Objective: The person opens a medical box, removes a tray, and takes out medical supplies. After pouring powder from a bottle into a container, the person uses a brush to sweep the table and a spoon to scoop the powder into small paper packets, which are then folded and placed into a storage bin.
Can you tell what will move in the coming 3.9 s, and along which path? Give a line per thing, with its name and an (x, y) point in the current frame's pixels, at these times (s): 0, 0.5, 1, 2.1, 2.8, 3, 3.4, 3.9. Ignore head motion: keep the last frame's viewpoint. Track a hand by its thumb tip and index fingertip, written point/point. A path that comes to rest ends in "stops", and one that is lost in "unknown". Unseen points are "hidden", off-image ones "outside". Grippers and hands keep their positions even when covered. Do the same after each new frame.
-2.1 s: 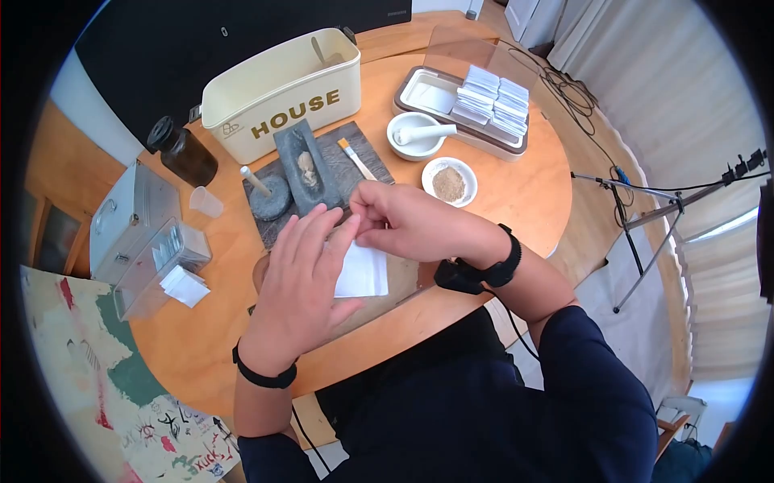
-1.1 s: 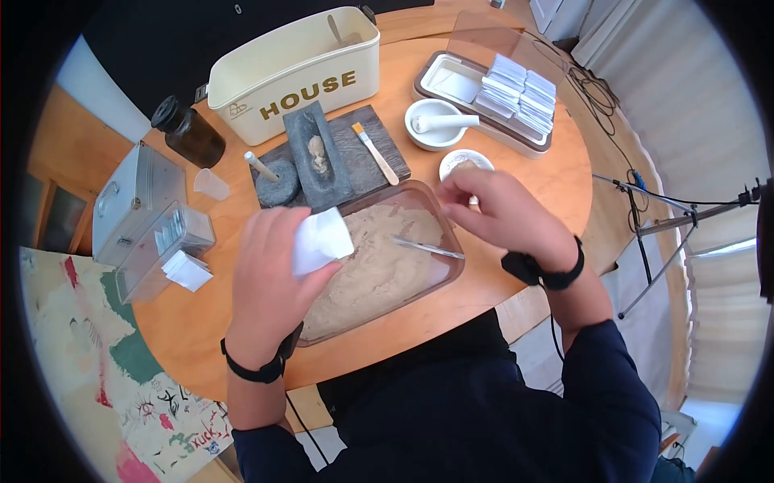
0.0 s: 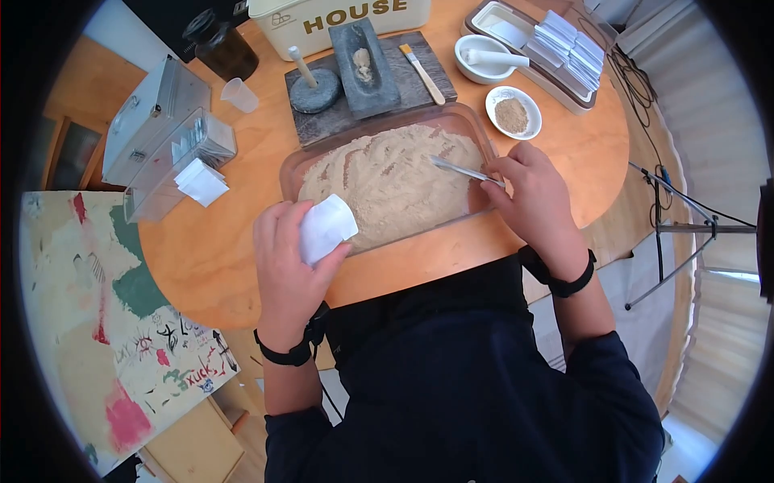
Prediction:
white paper packet: (327, 228) (323, 230) (318, 230) (305, 225) (356, 197) (354, 192) (330, 192) (302, 198)
metal spoon: (467, 171) (453, 170) (451, 164) (401, 196) (395, 174) (376, 186) (433, 178) (414, 199)
left hand: (340, 246)/(308, 205) (329, 248)/(302, 209) (324, 248)/(296, 210) (313, 246)/(286, 204) (364, 225)/(335, 178) (363, 220)/(331, 173) (340, 218)/(306, 174) (346, 221)/(293, 174)
right hand: (495, 180)/(499, 172) (483, 191)/(490, 184) (484, 174)/(488, 174) (424, 183)/(415, 183) (436, 162)/(424, 159) (424, 186)/(410, 181) (481, 174)/(474, 170) (449, 184)/(443, 187)

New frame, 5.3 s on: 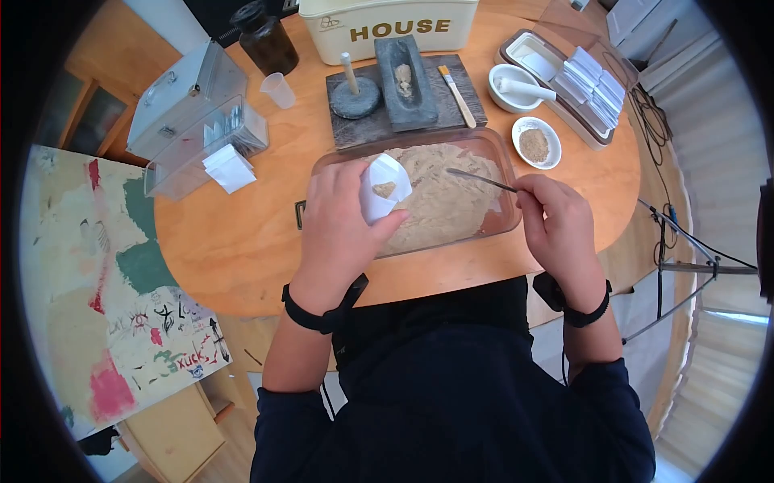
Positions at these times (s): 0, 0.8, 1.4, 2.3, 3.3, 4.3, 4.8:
white paper packet: (385, 188) (415, 188) (434, 202) (224, 171) hidden hidden hidden
metal spoon: (481, 180) (490, 200) stops
left hand: (394, 212)/(366, 167) (437, 210)/(398, 161) (421, 189)/(418, 165) (205, 189)/(206, 185) (254, 171)/(212, 173) (248, 166)/(199, 172) (243, 178)/(213, 173)
right hand: (524, 194)/(524, 188) (472, 228)/(483, 211) (448, 202)/(445, 194) (537, 208)/(535, 204) (546, 223)/(544, 223) stops

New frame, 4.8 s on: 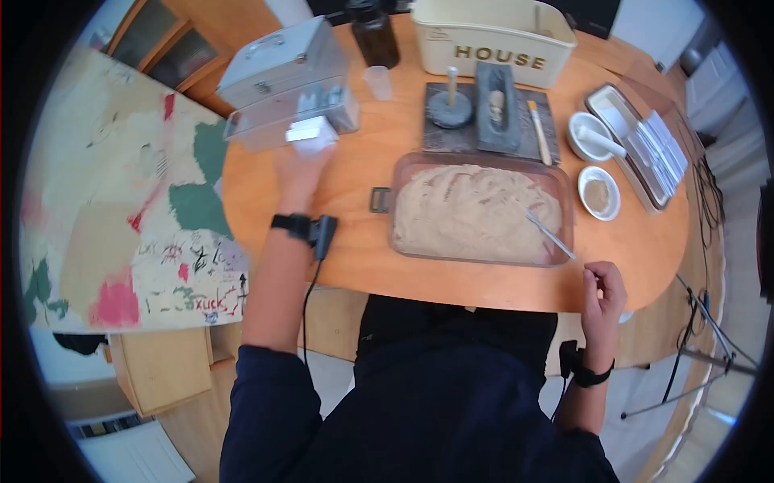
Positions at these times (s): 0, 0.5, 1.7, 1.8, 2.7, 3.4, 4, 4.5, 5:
metal spoon: (550, 234) (550, 234) (550, 234) (550, 234) (550, 234) (551, 235) (552, 236) (554, 224) (490, 225)
white paper packet: hidden hidden hidden (622, 102) (489, 230) (481, 203) (450, 205) (424, 201) (421, 204)
left hand: (325, 151)/(296, 139) (344, 124)/(355, 122) (327, 127)/(344, 117) (326, 127)/(344, 118) (472, 242)/(505, 201) (471, 227)/(480, 169) (445, 223)/(447, 167) (424, 224)/(417, 168) (415, 224)/(409, 171)
right hand: (590, 272)/(588, 271) (637, 193)/(638, 191) (623, 104)/(624, 105) (631, 98)/(630, 97) (512, 218)/(515, 207) (510, 211)/(520, 184) (570, 259)/(582, 255) (579, 243)/(581, 241) (516, 224)/(510, 224)

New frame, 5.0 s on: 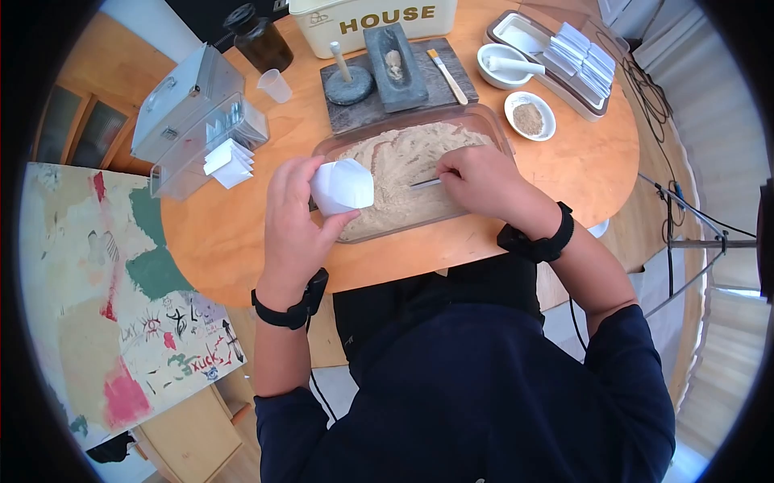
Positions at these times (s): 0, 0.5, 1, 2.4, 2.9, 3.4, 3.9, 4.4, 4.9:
metal spoon: (424, 184) (469, 149) (418, 161) (491, 168) stops
white paper packet: (342, 187) (371, 173) (395, 169) (482, 143) (453, 160) (227, 182) (223, 178) hidden hidden
left hand: (345, 210)/(318, 159) (370, 207)/(350, 155) (398, 201)/(373, 152) (450, 124)/(450, 103) (432, 147)/(428, 143) (208, 187)/(208, 184) (241, 177)/(206, 175) (249, 177)/(215, 169) (267, 146)/(271, 131)
right hand: (451, 173)/(445, 176) (497, 140)/(494, 144) (457, 159)/(449, 155) (502, 144)/(497, 137) (481, 165)/(480, 142) (529, 174)/(525, 171) (521, 191)/(519, 192) (525, 195)/(523, 194) (540, 30)/(535, 29)

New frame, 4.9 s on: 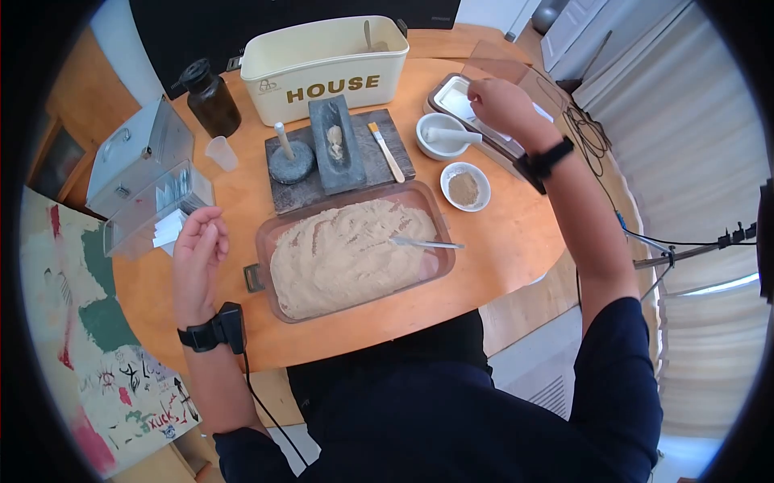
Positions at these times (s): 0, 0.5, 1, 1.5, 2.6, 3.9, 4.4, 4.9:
right hand: (480, 99)/(476, 97) (465, 99)/(451, 97) (465, 102)/(448, 104) (465, 94)/(465, 93) (529, 119)/(541, 123) (519, 130)/(536, 109) stops

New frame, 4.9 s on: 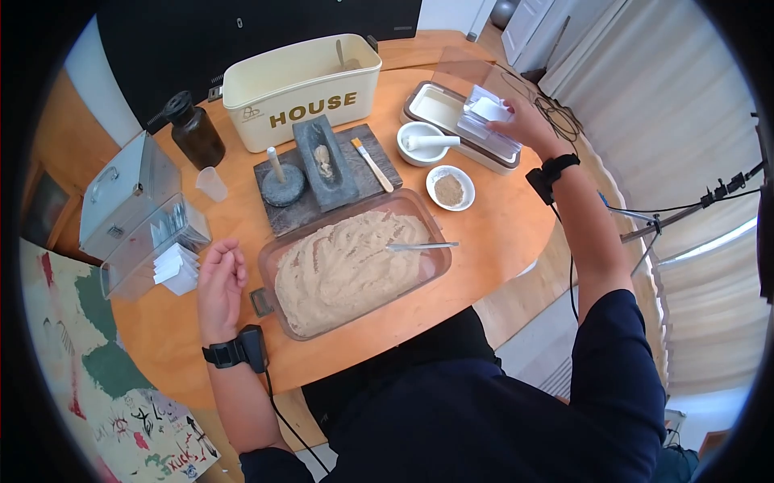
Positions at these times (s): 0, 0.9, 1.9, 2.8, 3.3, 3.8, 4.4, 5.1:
metal spoon: (422, 246) (422, 246) hidden hidden (414, 245) (394, 249) (374, 261) (362, 249)
white paper packet: (489, 110) (429, 169) (346, 270) (325, 288) (289, 281) (274, 290) (302, 295) (332, 280)
left hand: (226, 254)/(233, 242) (272, 285)/(263, 248) (354, 297)/(324, 249) (334, 295)/(300, 259) (317, 301)/(278, 272) (296, 306)/(260, 278) (309, 315)/(279, 283) (337, 306)/(307, 269)
right hand: (490, 126)/(505, 106) (448, 190)/(430, 127) (370, 262)/(353, 232) (404, 268)/(400, 257) (444, 245)/(443, 237) (421, 244)/(420, 240) (392, 251)/(390, 252) (383, 236)/(381, 237)

